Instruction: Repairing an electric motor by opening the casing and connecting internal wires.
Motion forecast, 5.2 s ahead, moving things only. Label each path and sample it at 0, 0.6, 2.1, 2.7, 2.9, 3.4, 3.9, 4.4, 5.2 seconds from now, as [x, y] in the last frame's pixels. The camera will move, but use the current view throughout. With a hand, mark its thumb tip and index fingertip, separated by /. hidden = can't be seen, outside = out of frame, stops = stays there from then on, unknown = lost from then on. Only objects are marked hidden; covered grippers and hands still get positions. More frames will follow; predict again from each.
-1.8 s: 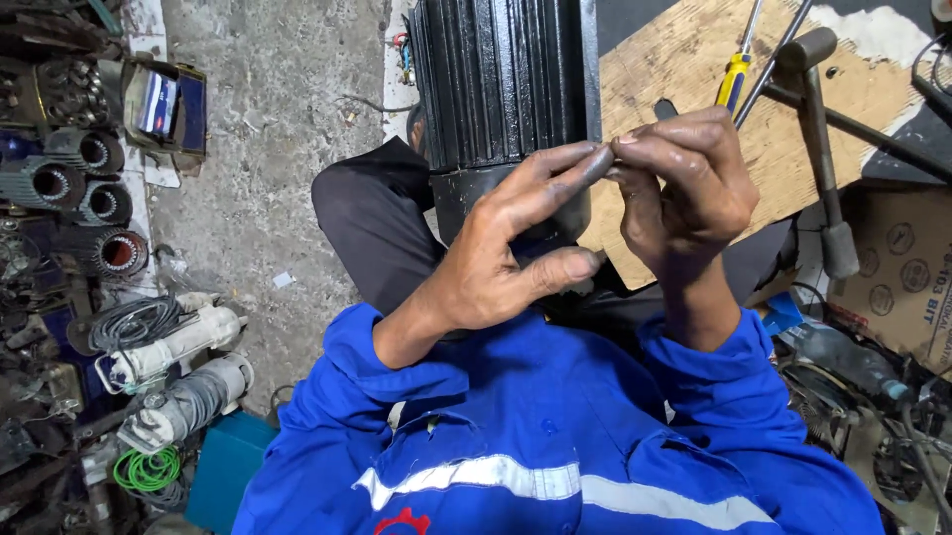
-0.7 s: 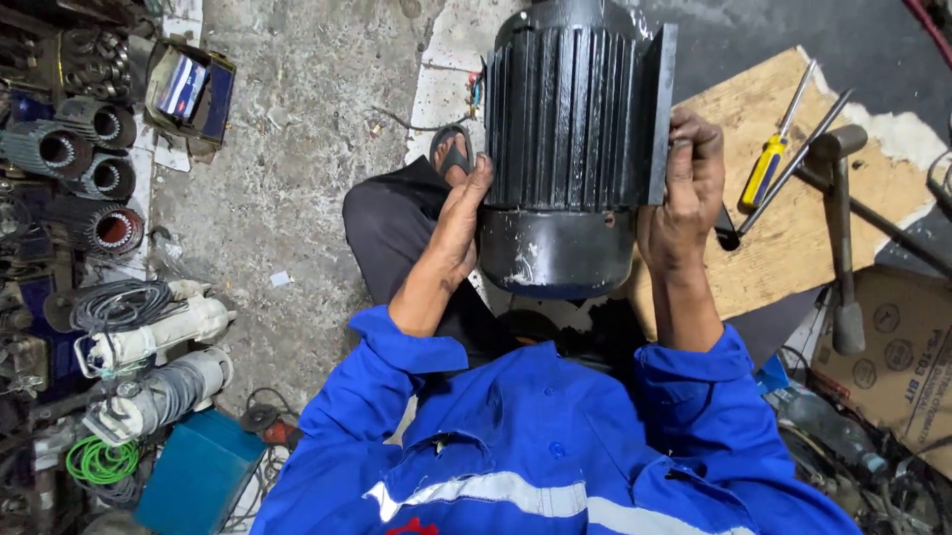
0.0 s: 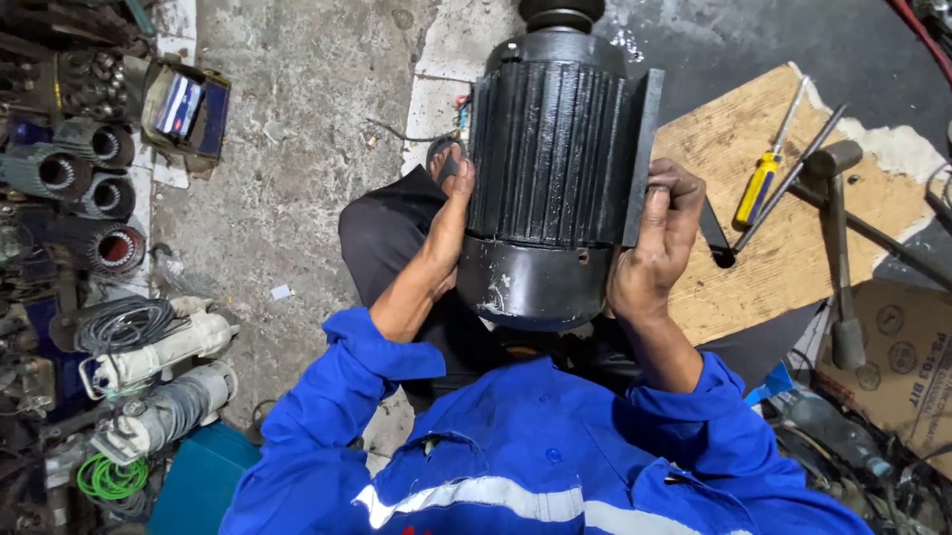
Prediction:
yellow-handled screwdriver: [769, 160] [769, 160] [769, 160] [769, 160] [769, 160] [769, 160] [769, 160] [769, 160] [672, 191]
left hand: [475, 157]/[452, 149] [550, 363]/[550, 246] [574, 359]/[547, 259] [577, 343]/[564, 264] [572, 353]/[559, 266] [458, 244]/[458, 241] [454, 247]/[461, 249] [453, 247]/[454, 262] [474, 263]/[449, 250]
right hand: [662, 188]/[651, 190] [575, 414]/[576, 417] [627, 331]/[609, 316] [623, 322]/[608, 304] [621, 324]/[604, 308] [638, 294]/[621, 281] [703, 154]/[710, 157] [817, 192]/[815, 191] [728, 223]/[729, 206]

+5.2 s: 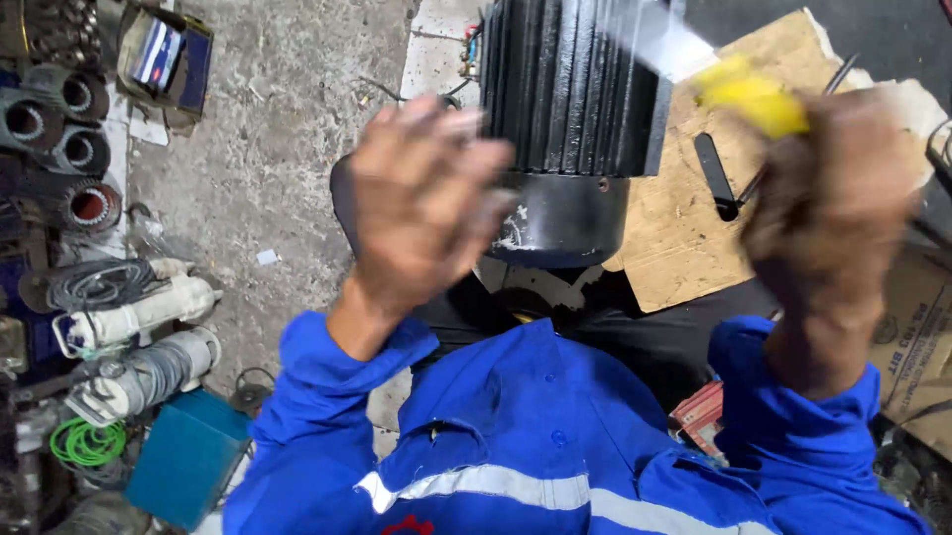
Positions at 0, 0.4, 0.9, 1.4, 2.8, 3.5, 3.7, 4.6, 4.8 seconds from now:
black finned electric motor: [571, 104] [581, 110] [601, 99] [604, 99] [600, 95] [586, 98] [576, 101] stops
yellow-handled screwdriver: [729, 85] [226, 122] [381, 137] [388, 135] [348, 145] [348, 155] [353, 154] outside [886, 41]
left hand: [506, 168]/[490, 136] [193, 114]/[250, 82] [337, 130]/[370, 111] [362, 125]/[356, 98] [372, 157]/[355, 141] [343, 131]/[356, 170] [342, 136]/[353, 163] [615, 283]/[592, 175] [608, 284]/[597, 163]
right hand: [783, 124]/[785, 106] [591, 163]/[629, 84] [610, 148]/[635, 96] [611, 150]/[629, 106] [650, 112]/[662, 48] [631, 100]/[655, 45] [642, 97]/[661, 44] [836, 85]/[841, 69] [775, 79]/[801, 51]

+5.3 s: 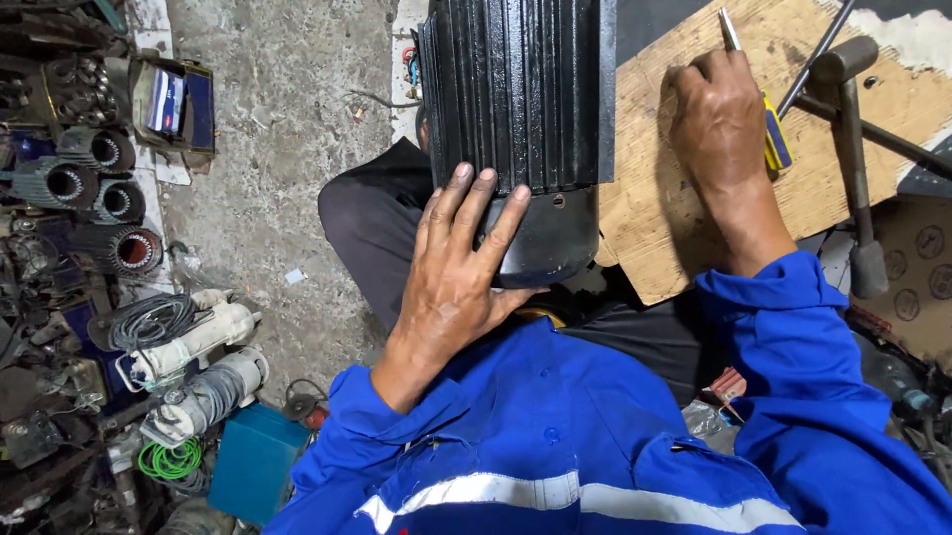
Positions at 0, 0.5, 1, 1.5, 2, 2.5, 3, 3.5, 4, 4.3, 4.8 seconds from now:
small metal screw: [672, 79] [690, 98] [661, 182] [571, 221] [567, 211] [578, 207] [588, 203] [599, 199] [602, 199] [598, 196] [571, 207]
left hand: [546, 282]/[522, 193] [551, 286]/[522, 194] [547, 284]/[521, 196] [563, 288]/[540, 187] stops
right hand: [688, 69]/[673, 71] [694, 98]/[694, 90] [663, 193]/[666, 162] [579, 235]/[588, 215] [568, 228]/[573, 209] [621, 244]/[633, 240] [628, 247]/[637, 238] [614, 221]/[616, 209] [618, 218]/[616, 207] [609, 216]/[612, 207] [577, 224]/[583, 205]

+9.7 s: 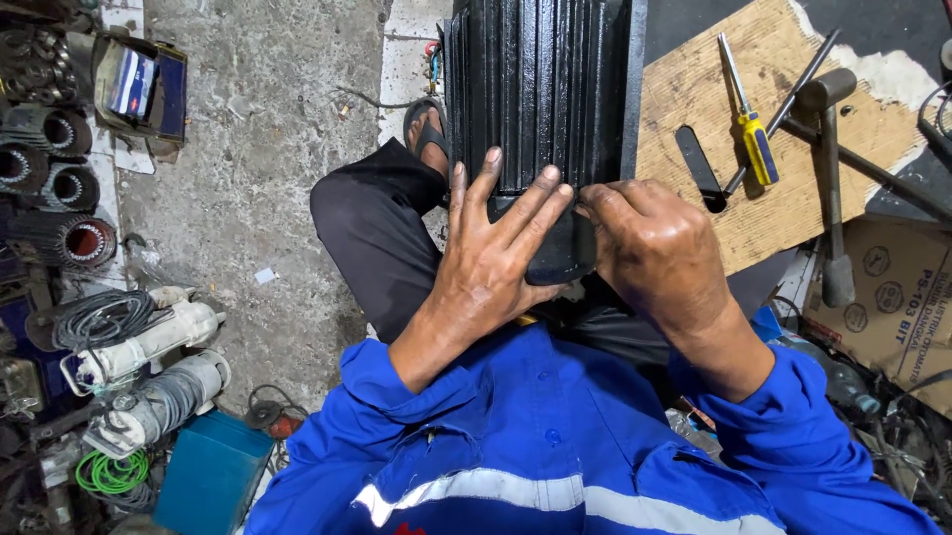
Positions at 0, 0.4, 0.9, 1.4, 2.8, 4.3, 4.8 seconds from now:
left hand: [569, 275]/[566, 189] [569, 276]/[566, 189] [569, 280]/[567, 190] [589, 295]/[569, 188] [566, 288]/[570, 190] [587, 279]/[562, 181] [585, 283]/[565, 187]

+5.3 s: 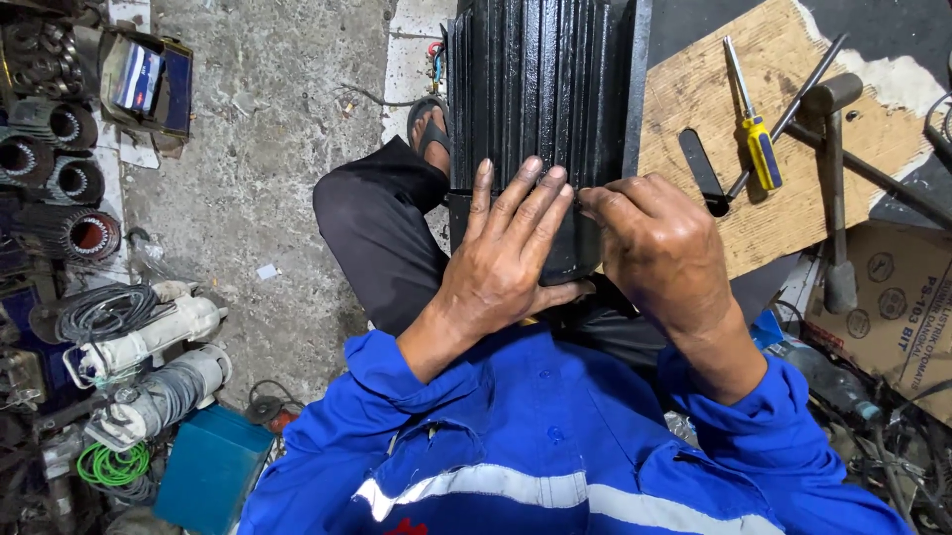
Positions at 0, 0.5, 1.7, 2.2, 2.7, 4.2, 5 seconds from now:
yellow-handled screwdriver: [753, 123] [753, 123] [753, 123] [753, 123] [753, 123] [726, 225] [724, 203]
right hand: [606, 211]/[587, 195] [609, 216]/[587, 197] [587, 196]/[595, 196] [585, 199]/[601, 215] [754, 163]/[777, 153] [787, 238]/[824, 220] [811, 188]/[815, 179]

